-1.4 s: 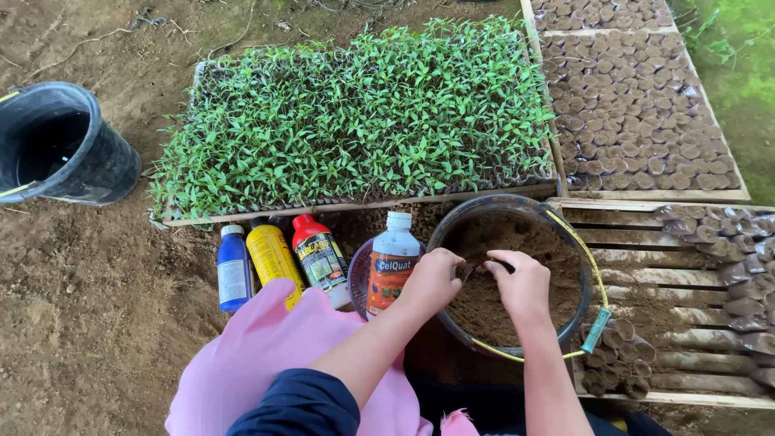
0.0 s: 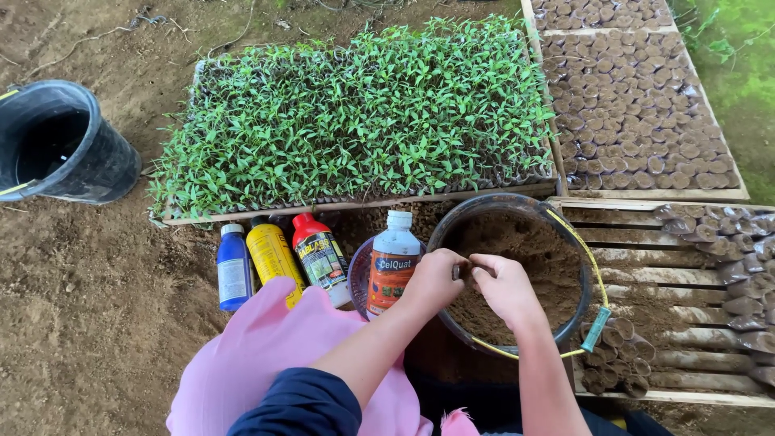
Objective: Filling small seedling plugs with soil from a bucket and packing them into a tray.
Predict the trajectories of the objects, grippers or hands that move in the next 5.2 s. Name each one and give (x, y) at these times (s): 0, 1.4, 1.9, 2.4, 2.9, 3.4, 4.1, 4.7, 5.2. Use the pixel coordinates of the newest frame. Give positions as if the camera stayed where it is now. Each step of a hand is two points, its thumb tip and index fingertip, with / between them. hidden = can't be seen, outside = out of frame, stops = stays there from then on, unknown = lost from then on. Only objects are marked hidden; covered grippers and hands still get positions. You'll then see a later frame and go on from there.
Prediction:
left hand: (459, 280)/(467, 261) (458, 278)/(464, 262) (455, 277)/(466, 263) (461, 271)/(469, 253) (468, 284)/(482, 248) (476, 277)/(474, 268) (477, 282)/(475, 265) (478, 282)/(476, 269) (473, 273)/(473, 258)
right hand: (477, 269)/(472, 255) (487, 272)/(479, 259) (488, 265)/(475, 246) (471, 269)/(476, 253) (485, 275)/(482, 252) (506, 261)/(497, 250) (486, 295)/(483, 278) (497, 275)/(482, 253) (496, 283)/(493, 266)

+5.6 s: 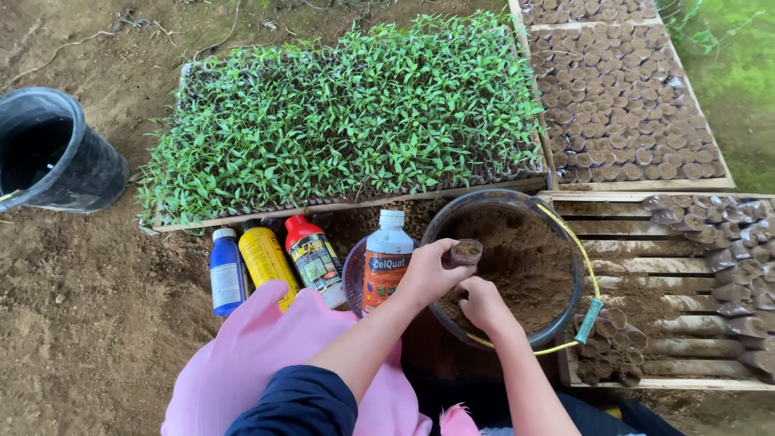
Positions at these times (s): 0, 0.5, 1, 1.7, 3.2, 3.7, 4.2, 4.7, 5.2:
left hand: (474, 270)/(466, 249) (468, 272)/(470, 254) (475, 271)/(477, 258) (483, 269)/(486, 255) (477, 274)/(477, 256) (475, 273)/(478, 261) (476, 275)/(475, 256) (472, 277)/(476, 258) (471, 278)/(475, 263)
right hand: (461, 302)/(456, 298) (505, 264)/(495, 249) (506, 253)/(484, 241) (474, 262)/(488, 240) (504, 275)/(498, 259) (498, 268)/(477, 246) (468, 310)/(478, 318) (483, 297)/(481, 284) (505, 268)/(486, 257)

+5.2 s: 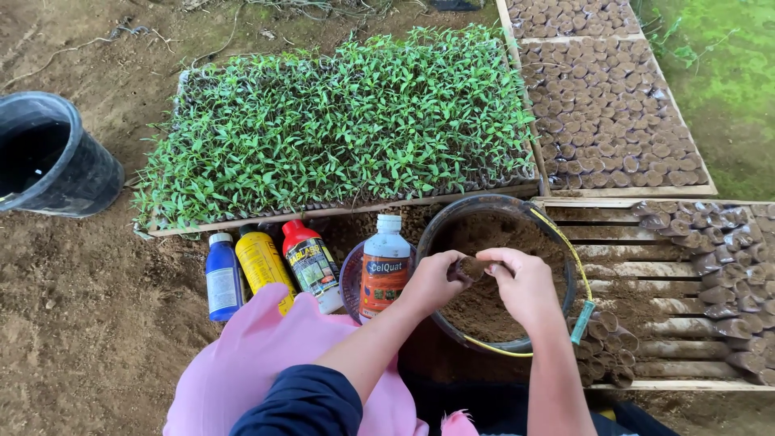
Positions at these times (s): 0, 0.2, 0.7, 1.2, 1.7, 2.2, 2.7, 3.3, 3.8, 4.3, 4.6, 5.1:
right hand: (498, 270)/(479, 258) (492, 266)/(471, 256) (471, 262)/(482, 248) (467, 265)/(473, 249) (473, 297)/(481, 299) (469, 308)/(464, 300) (498, 265)/(486, 251) (483, 269)/(468, 252) (475, 262)/(485, 249) (475, 258)/(478, 250) (468, 271)/(477, 249) (473, 256)/(477, 248)

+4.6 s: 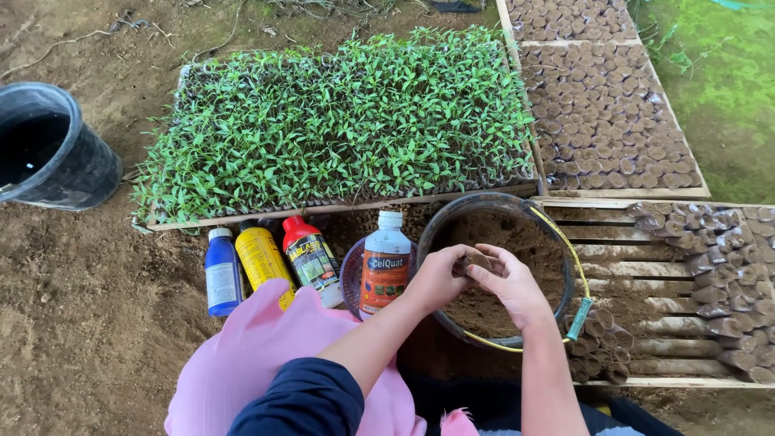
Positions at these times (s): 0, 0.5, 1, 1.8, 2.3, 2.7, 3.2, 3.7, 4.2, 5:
soil-filled plastic seedling plug: (470, 265) (471, 267) (471, 266) (471, 267) (471, 267) (472, 267) (457, 250) (447, 249) (455, 267) (456, 268)
left hand: (480, 279)/(481, 255) (475, 280)/(481, 260) (477, 281)/(481, 258) (477, 281)/(481, 261) (478, 281)/(482, 259) (472, 278)/(481, 258) (466, 260)/(463, 239) (456, 258)/(454, 238) (463, 276)/(463, 254) (461, 280)/(462, 257)
right hand: (469, 268)/(478, 247) (474, 254)/(478, 246) (477, 251)/(477, 245) (472, 253)/(476, 244) (470, 263)/(481, 245) (486, 249)/(486, 241) (478, 282)/(480, 273) (471, 279)/(474, 279) (468, 269)/(460, 268) (471, 230)/(464, 227)

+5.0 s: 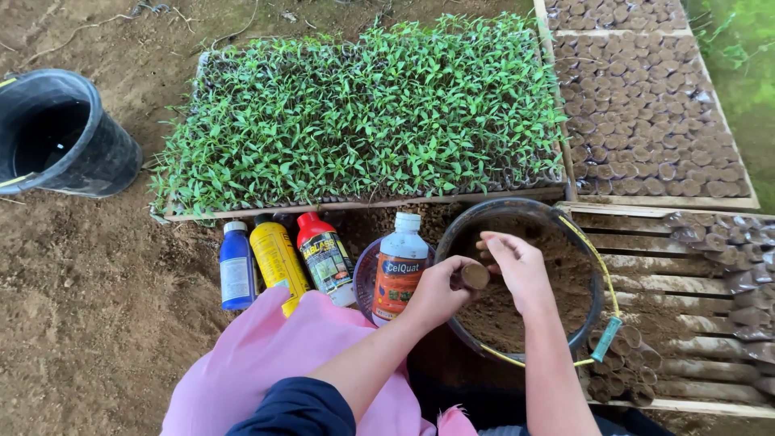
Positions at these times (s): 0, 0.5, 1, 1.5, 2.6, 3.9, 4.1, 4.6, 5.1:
soil-filled plastic seedling plug: (472, 277) (482, 281) (553, 292) (644, 330) (619, 326) hidden hidden hidden hidden
left hand: (477, 290)/(479, 266) (488, 284)/(497, 267) (558, 308)/(566, 281) (538, 304)/(507, 304) (499, 290)/(472, 298) (426, 311)/(405, 296) (375, 295)/(366, 281) (309, 315)/(317, 288) (289, 298)/(285, 257)
right hand: (490, 238)/(483, 234) (476, 275)/(478, 263) (548, 290)/(552, 275) (647, 322)/(661, 319) (629, 323)/(622, 321) (463, 295)/(459, 278) (430, 302)/(423, 282) (355, 285)/(351, 269) (344, 271)/(350, 270)

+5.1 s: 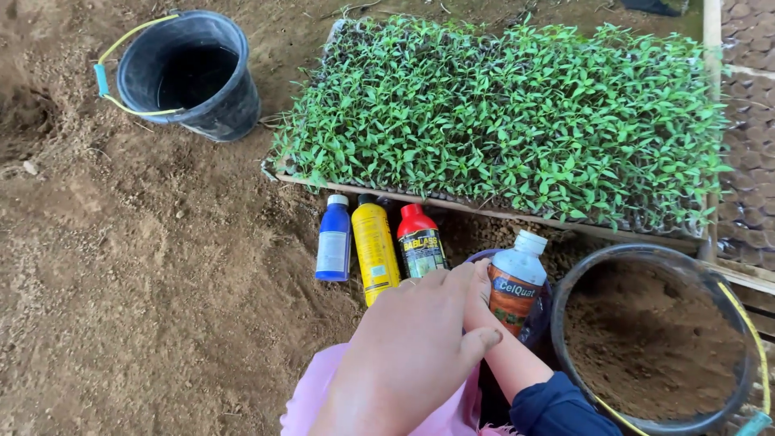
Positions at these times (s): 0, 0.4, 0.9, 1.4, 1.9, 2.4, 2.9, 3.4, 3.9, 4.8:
small clear plastic sleeve: hidden hidden (620, 329) (651, 325) (647, 320) (651, 315) (648, 322) (630, 333) (630, 331) (615, 325)
left hand: (493, 333)/(480, 282) (513, 338)/(490, 307) (643, 367)/(631, 302) (611, 310)/(628, 316) (653, 315)/(650, 309) (653, 314)/(648, 310) (674, 323)/(649, 306) (618, 323)/(620, 317) (621, 330)/(633, 336) (601, 319)/(604, 315)
right hand: (442, 277)/(446, 277) (484, 283)/(482, 296) (624, 327)/(626, 318) (694, 326)/(675, 330) (668, 313)/(666, 323) (689, 316)/(671, 332) (646, 325)/(644, 332) (639, 342)/(633, 349) (640, 334)/(635, 342) (563, 353)/(568, 337)

